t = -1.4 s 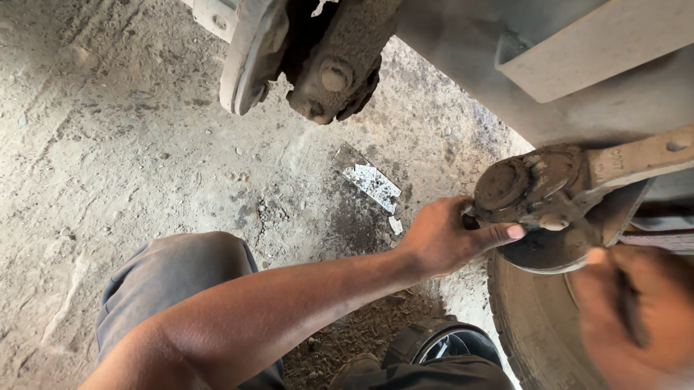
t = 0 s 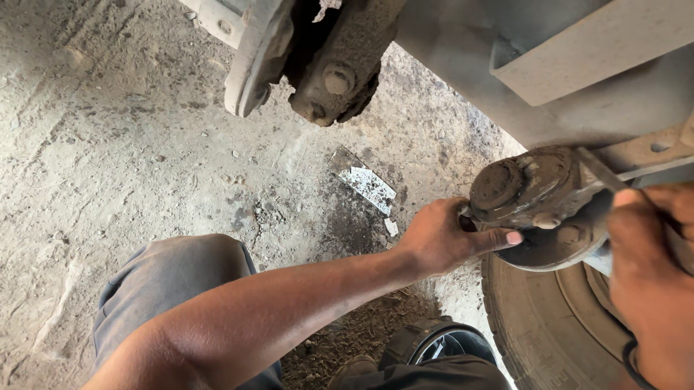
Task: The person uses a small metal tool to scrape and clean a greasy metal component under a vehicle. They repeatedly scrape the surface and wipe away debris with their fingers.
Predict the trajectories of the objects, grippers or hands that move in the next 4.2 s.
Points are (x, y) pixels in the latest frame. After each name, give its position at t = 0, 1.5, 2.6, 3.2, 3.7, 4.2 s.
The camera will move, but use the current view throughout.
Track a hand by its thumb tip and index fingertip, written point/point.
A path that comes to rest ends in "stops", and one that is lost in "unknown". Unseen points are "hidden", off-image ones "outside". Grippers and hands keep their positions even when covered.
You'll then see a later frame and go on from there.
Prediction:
small flat metal scraper blade: (605, 175) (575, 170) (509, 245) hidden hidden hidden
left hand: (516, 247)/(498, 225) (519, 253)/(495, 231) (452, 223)/(427, 222) (480, 246)/(461, 262) (483, 207)/(482, 208) (487, 215)/(477, 220)
right hand: (617, 209)/(617, 216) (579, 195)/(584, 200) (516, 259)/(517, 268) (473, 279)/(488, 277) (572, 273)/(568, 271) (587, 270)/(581, 262)

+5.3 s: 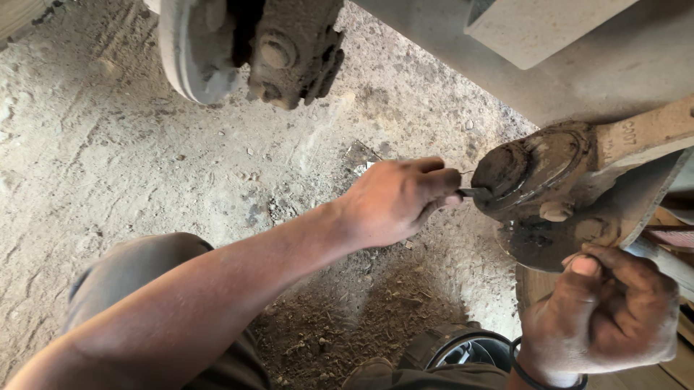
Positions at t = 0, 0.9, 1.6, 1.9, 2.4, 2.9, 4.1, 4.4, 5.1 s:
small flat metal scraper blade: (468, 193) (463, 197) (512, 178) (501, 169) (481, 192) hidden hidden hidden hidden
left hand: (454, 195)/(447, 200) (452, 193)/(446, 199) (499, 178)/(490, 200) (486, 170)/(463, 174) (448, 204)/(472, 185) (460, 191)/(461, 199) (492, 135)/(475, 133) (472, 156)/(471, 154) (460, 128)/(484, 123)
right hand: (588, 265)/(594, 258) (585, 265)/(593, 262) (577, 267)/(585, 265) (583, 270)/(589, 269) (589, 269)/(590, 267) (582, 269)/(587, 261) (588, 275)/(588, 272) (584, 278)/(593, 271) (580, 274)/(581, 275)

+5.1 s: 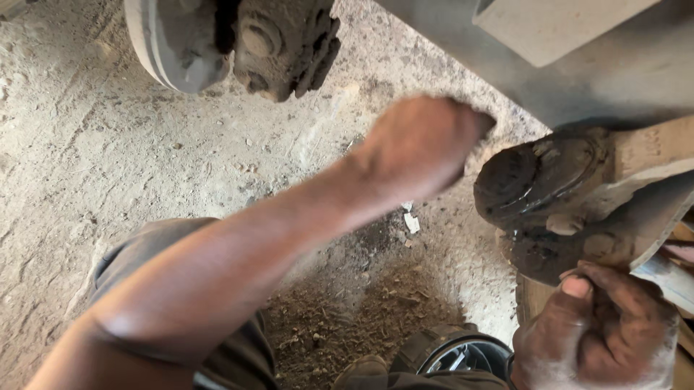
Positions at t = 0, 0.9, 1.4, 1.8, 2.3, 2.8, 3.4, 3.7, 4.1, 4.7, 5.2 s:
small flat metal scraper blade: hidden (490, 154) (483, 170) (473, 163) (475, 161) (479, 158) (482, 160) (496, 181) (501, 178) (480, 169) (481, 155)
left hand: (458, 127)/(484, 122) (472, 154)/(471, 166) (470, 177)/(472, 188) (462, 175)/(466, 194) (466, 173)/(461, 187) (471, 171)/(463, 186) (469, 172)/(462, 188) (475, 196)/(474, 206) (481, 189)/(480, 199) (469, 178)/(458, 192) (470, 167)/(461, 178)

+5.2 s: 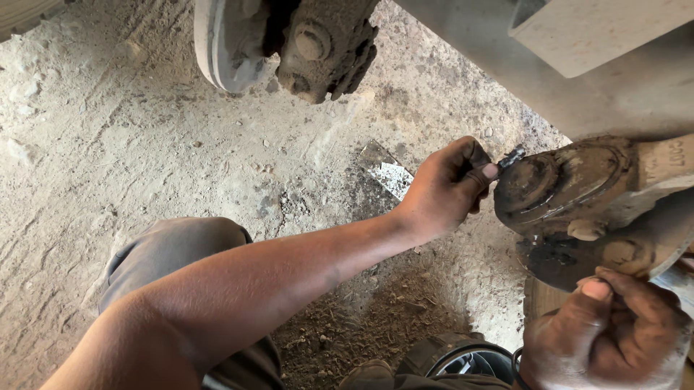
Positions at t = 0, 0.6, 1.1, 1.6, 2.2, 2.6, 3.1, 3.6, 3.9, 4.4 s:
small flat metal scraper blade: (507, 160) (512, 164) (506, 161) (506, 177) (513, 156) (522, 161) (525, 171) (501, 188) (480, 160) (498, 142)
left hand: (496, 171)/(487, 181) (493, 171)/(491, 189) (490, 165)/(486, 184) (492, 186)/(487, 201) (503, 162)/(491, 172) (508, 172)/(495, 180) (511, 174)/(503, 175) (471, 167)/(496, 174) (441, 153)/(450, 161) (472, 157)/(479, 158)
right hand: (595, 293)/(603, 294) (588, 296)/(600, 293) (586, 295)/(596, 293) (601, 282)/(605, 284) (593, 286)/(598, 285) (596, 281)/(604, 283) (597, 287)/(601, 283) (599, 286)/(602, 279) stops

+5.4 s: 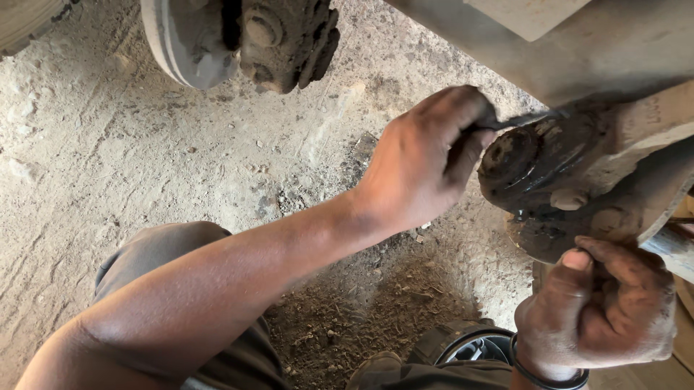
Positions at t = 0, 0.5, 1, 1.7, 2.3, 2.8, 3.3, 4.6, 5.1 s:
small flat metal scraper blade: (518, 120) (568, 44) (528, 39) (559, 51) (451, 31) (492, 113) (496, 141) (499, 149) (494, 134)
left hand: (490, 127)/(484, 133) (529, 64)/(507, 62) (508, 54)/(494, 51) (509, 75)/(491, 85) (425, 59)/(423, 84) (463, 128)/(467, 131) (447, 118)/(477, 117) (468, 138)/(475, 147) (456, 116)/(451, 133)
right hand: (579, 256)/(585, 251) (574, 257)/(581, 247) (573, 257)/(579, 248) (567, 257)/(575, 248) (571, 248)/(572, 245) (566, 253)/(577, 247) (576, 257)/(582, 249) (569, 262)/(579, 254) (568, 269)/(582, 257)

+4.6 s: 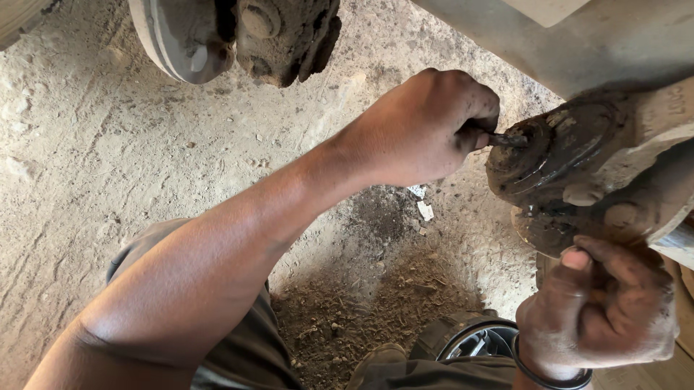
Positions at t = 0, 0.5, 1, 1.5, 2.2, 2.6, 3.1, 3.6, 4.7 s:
small flat metal scraper blade: (503, 140) (498, 124) (513, 133) (511, 125) (506, 136) (506, 127) (512, 126) (489, 159) (519, 144)
left hand: (471, 129)/(478, 139) (458, 106)/(454, 124) (472, 128)/(490, 110) (469, 111)/(471, 121) (482, 139)/(486, 148) (486, 121)/(476, 131) (472, 118)/(475, 132) (451, 149)/(476, 148) (485, 134)/(503, 120)

